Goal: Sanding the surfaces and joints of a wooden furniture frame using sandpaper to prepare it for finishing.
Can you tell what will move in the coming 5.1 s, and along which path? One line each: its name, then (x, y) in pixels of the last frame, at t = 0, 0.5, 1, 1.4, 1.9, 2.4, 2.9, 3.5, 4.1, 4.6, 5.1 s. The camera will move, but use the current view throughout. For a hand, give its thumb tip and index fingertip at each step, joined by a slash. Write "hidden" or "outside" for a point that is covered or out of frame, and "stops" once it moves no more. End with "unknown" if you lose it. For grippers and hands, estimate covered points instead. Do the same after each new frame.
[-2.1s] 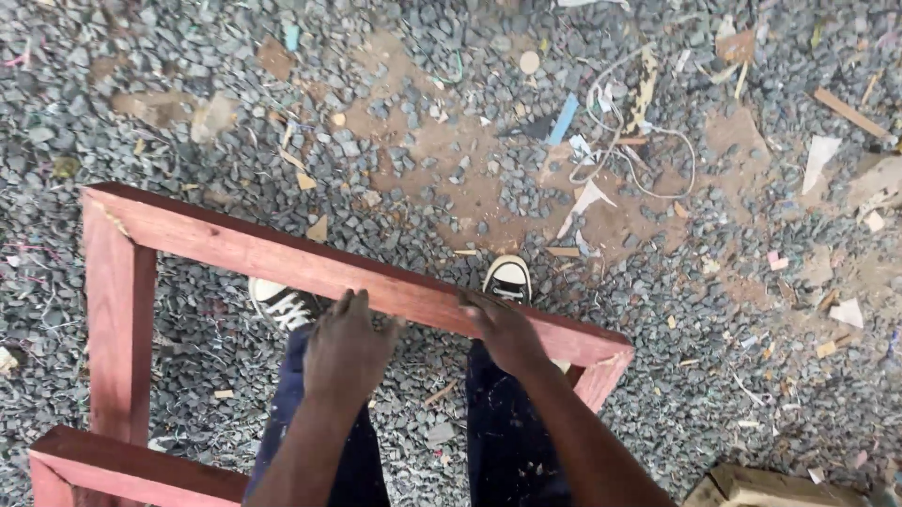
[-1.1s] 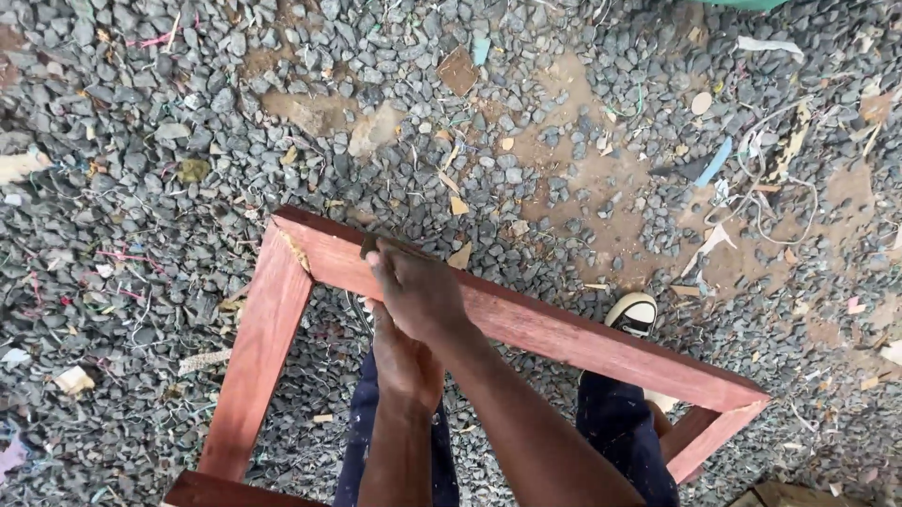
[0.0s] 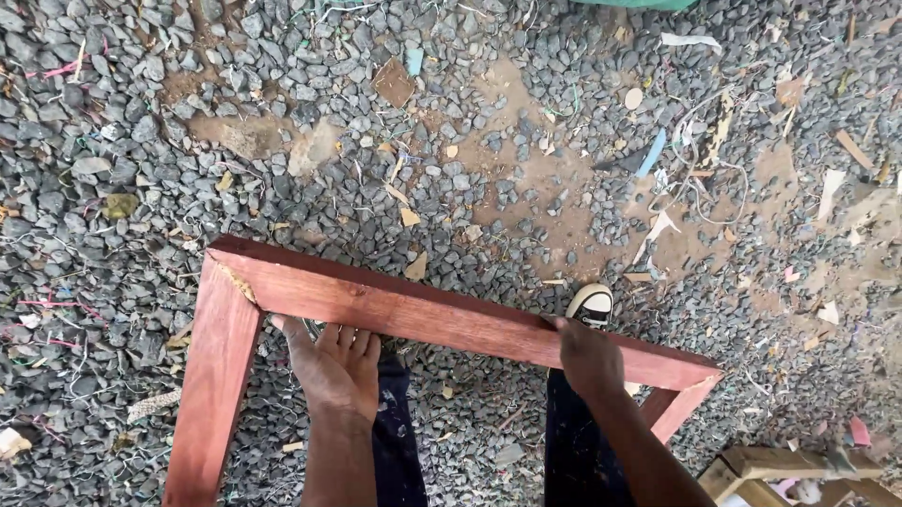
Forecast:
dark folded sandpaper piece: (561, 323) (616, 342) (666, 355) (696, 342) (566, 326) (338, 277) (208, 242) (232, 250) (348, 292) (245, 241) (212, 231)
left hand: (278, 325)/(339, 318) (297, 321)/(332, 326) (529, 320)/(502, 305) (645, 379)/(637, 348) (427, 319)/(407, 282) (252, 286)/(213, 267) (235, 278)/(226, 270) (248, 284)/(217, 262) (246, 281)/(214, 269) (254, 281)/(215, 262) (261, 283)/(223, 262)
right hand: (544, 328)/(538, 329) (593, 336)/(587, 332) (655, 366)/(649, 352) (721, 325)/(702, 315) (580, 342)/(571, 321) (324, 288)/(340, 284) (205, 252)/(237, 239) (224, 275)/(257, 248) (320, 304)/(334, 270) (256, 256)/(276, 243) (208, 243)/(227, 231)

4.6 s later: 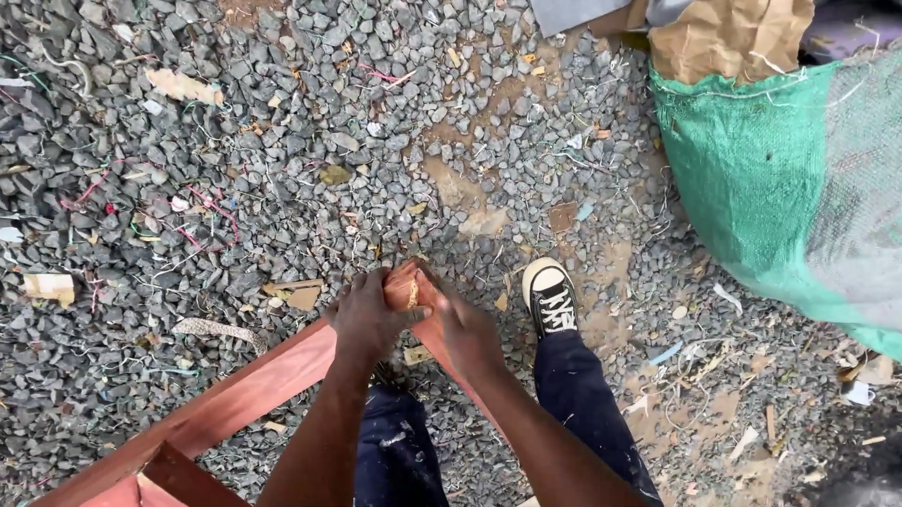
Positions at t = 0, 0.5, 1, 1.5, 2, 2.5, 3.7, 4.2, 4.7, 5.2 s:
dark folded sandpaper piece: (438, 286) (431, 270) (446, 280) (463, 311) (417, 253) (417, 261) (552, 364) (458, 323) (485, 394) outside
left hand: (429, 320)/(390, 277) (426, 321)/(392, 279) (430, 321)/(395, 278) (440, 315)/(396, 275) (420, 322)/(397, 276) (428, 313)/(393, 283) (496, 390)/(494, 370) (395, 318)/(362, 304) (371, 390)/(343, 366) outside
right hand: (455, 310)/(448, 296) (435, 284)/(429, 270) (453, 293)/(442, 280) (465, 308)/(458, 297) (474, 330)/(473, 312) (414, 302)/(423, 274) (559, 369)/(552, 342) (432, 351)/(454, 309) (474, 413)/(483, 379) outside/(389, 466)

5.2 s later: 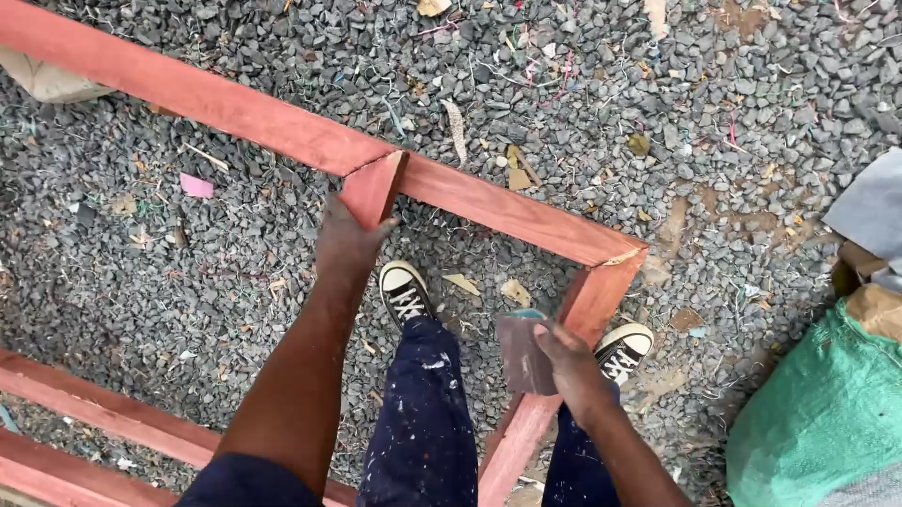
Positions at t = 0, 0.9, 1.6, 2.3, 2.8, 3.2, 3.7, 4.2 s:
dark folded sandpaper piece: (526, 352) (350, 252) (350, 266) (386, 183) (383, 175) (399, 200) (334, 309) (318, 347)
left hand: (389, 219)/(333, 198) (349, 210)/(344, 244) (354, 209)/(348, 242) (354, 211)/(346, 244) (332, 268)/(326, 285) (326, 312)/(321, 333) (325, 312)/(320, 336) (318, 307)/(321, 337)
right hand: (537, 329)/(533, 317) (344, 225)/(358, 231) (340, 231)/(362, 236) (371, 191)/(387, 186) (357, 189)/(378, 176) (392, 211)/(399, 202) (324, 296)/(339, 288) (307, 338)/(323, 330)

